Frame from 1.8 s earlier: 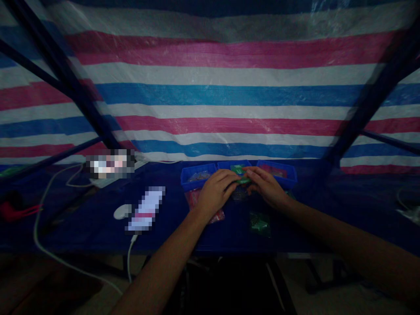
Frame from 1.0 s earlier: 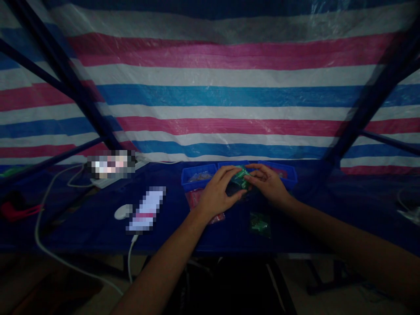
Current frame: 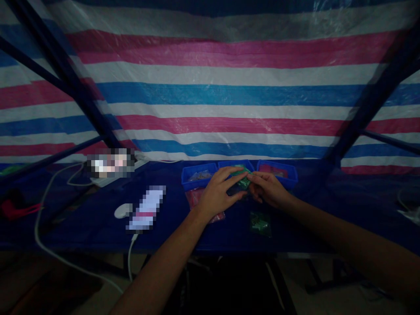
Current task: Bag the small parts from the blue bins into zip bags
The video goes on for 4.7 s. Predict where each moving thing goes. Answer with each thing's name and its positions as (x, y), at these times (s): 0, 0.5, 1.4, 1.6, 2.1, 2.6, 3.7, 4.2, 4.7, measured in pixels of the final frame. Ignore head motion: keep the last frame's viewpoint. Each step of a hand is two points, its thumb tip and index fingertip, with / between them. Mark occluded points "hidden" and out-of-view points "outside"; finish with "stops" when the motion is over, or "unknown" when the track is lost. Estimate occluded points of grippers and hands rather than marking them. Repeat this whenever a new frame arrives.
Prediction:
small green zip bag: (242, 179) (238, 174) (238, 173) (241, 177) (239, 173) (247, 167) (238, 168) stops
left hand: (244, 192)/(249, 175) (240, 184)/(240, 165) (238, 182)/(237, 164) (246, 191)/(247, 171) (238, 181)/(240, 171) (237, 183)/(239, 177) (234, 184)/(239, 181) (238, 183)/(238, 180) (239, 181)/(239, 177)
right hand: (249, 176)/(250, 184) (246, 181)/(244, 174) (247, 179)/(246, 173) (248, 176)/(248, 161) (245, 181)/(244, 179) (255, 168)/(255, 166) (247, 180)/(243, 174) (243, 191)/(238, 184) (242, 190)/(238, 183)

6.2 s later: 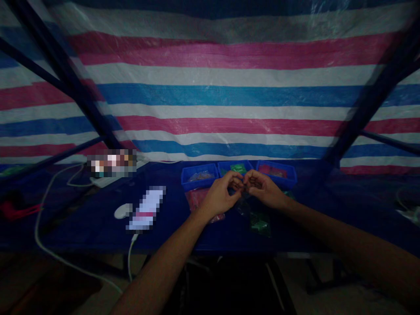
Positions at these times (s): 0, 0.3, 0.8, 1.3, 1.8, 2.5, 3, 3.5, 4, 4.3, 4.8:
small clear zip bag: (243, 182) (240, 182) (239, 182) (237, 181) (227, 176) hidden hidden hidden hidden hidden hidden
small clear zip bag: hidden hidden hidden hidden hidden (232, 196) (241, 184) (239, 182) (240, 180) (240, 179) (236, 183)
left hand: (240, 192)/(245, 180) (243, 188)/(243, 172) (239, 184)/(241, 180) (234, 178)/(240, 176) (229, 176)/(231, 169) (215, 172)/(213, 174) (238, 187)/(240, 179) (237, 182)/(239, 176) (238, 183)/(240, 173) (239, 182)/(239, 173) (235, 180)/(238, 177)
right hand: (246, 191)/(246, 185) (245, 183)/(246, 179) (244, 185)/(245, 182) (245, 184)/(242, 182) (243, 188)/(239, 185) (243, 202)/(234, 202) (246, 181)/(243, 179) (243, 183)/(242, 178) (244, 184)/(244, 176) (244, 182)/(245, 176) (242, 193)/(241, 191)

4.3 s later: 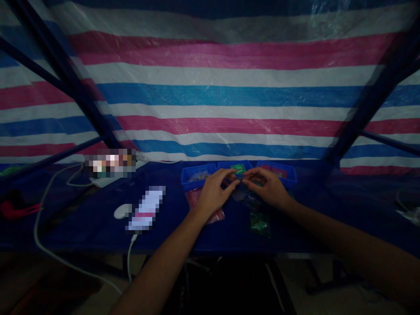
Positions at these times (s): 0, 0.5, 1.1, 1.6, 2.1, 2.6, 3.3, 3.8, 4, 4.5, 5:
small clear zip bag: (240, 179) (235, 184) (240, 183) (239, 183) (240, 178) (233, 179) (209, 172) hidden hidden hidden hidden
small clear zip bag: hidden hidden hidden hidden hidden hidden (237, 194) (236, 195) (236, 184) stops
left hand: (239, 183)/(239, 173) (235, 180)/(237, 177) (242, 185)/(241, 173) (237, 186)/(241, 171) (238, 182)/(240, 172) (235, 184)/(233, 165) (205, 171)/(213, 168) (210, 173)/(213, 173) (229, 180)/(233, 176) (238, 183)/(238, 171) (235, 184)/(240, 174)
right hand: (244, 182)/(244, 176) (242, 193)/(240, 191) (243, 188)/(238, 178) (243, 184)/(241, 182) (245, 184)/(240, 180) (243, 188)/(236, 180) (240, 198)/(233, 188) (240, 198)/(234, 196) (243, 184)/(238, 183) (244, 184)/(242, 178) (241, 189)/(239, 180)

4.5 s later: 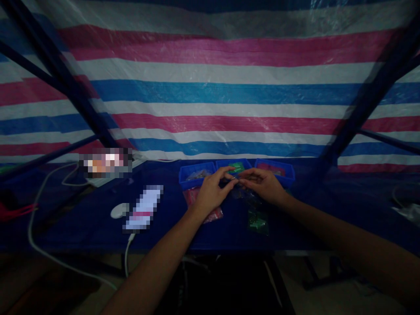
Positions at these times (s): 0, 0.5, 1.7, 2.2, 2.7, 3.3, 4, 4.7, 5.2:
left hand: (237, 182)/(236, 170) (233, 183)/(239, 172) (235, 179)/(234, 167) (238, 183)/(236, 171) (237, 181)/(239, 177) (233, 177)/(232, 168) (209, 171)/(213, 167) (224, 178)/(230, 177) (229, 181)/(236, 177)
right hand: (242, 183)/(240, 177) (240, 187)/(238, 179) (243, 179)/(238, 177) (242, 181)/(242, 176) (243, 182)/(243, 175) (242, 184)/(240, 177) (240, 187)/(236, 185) (237, 203)/(230, 203) (237, 196)/(230, 195)

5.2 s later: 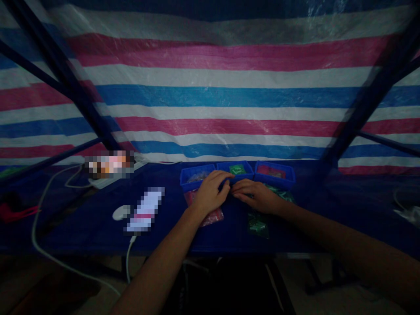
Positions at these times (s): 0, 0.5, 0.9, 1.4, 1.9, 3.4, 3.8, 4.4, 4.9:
small clear zip bag: (232, 189) (237, 183) (240, 182) (240, 183) (241, 183) (239, 181) (224, 172) hidden hidden
left hand: (229, 183)/(236, 179) (236, 188)/(238, 176) (239, 187)/(239, 174) (239, 193)/(243, 175) (239, 192)/(242, 177) (239, 185)/(241, 179) (224, 170)/(224, 166) (206, 173)/(210, 163) (218, 173)/(222, 168)
right hand: (237, 198)/(230, 197) (241, 189)/(240, 176) (242, 192)/(239, 179) (243, 195)/(238, 179) (242, 193)/(238, 180) (242, 182)/(241, 180) (245, 178)/(244, 177) (236, 206)/(232, 199) (230, 229)/(216, 217)

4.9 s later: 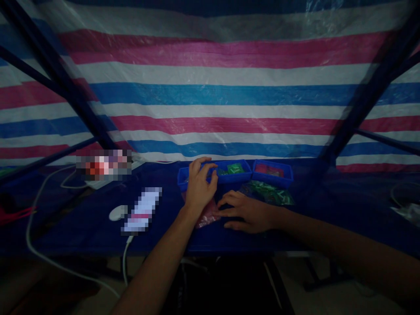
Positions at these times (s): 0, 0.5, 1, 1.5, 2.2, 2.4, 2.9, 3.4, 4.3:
red zip bag: (209, 211) (224, 193) (233, 188) (230, 185) (229, 182) (228, 182) (230, 183) (231, 181) (232, 179)
left hand: (215, 172)/(219, 167) (222, 174)/(225, 172) (239, 207)/(238, 191) (233, 190)/(231, 188) (226, 176)/(224, 165) (228, 178)/(224, 161) (230, 180)/(223, 160) (229, 181)/(228, 168) (231, 180)/(235, 177)
right hand: (228, 228)/(214, 217) (234, 192)/(231, 188) (246, 179)/(240, 177) (241, 181)/(237, 177) (242, 179)/(241, 175) (240, 181)/(238, 178) (240, 182)/(239, 182) (239, 185)/(238, 175) (240, 181)/(238, 177)

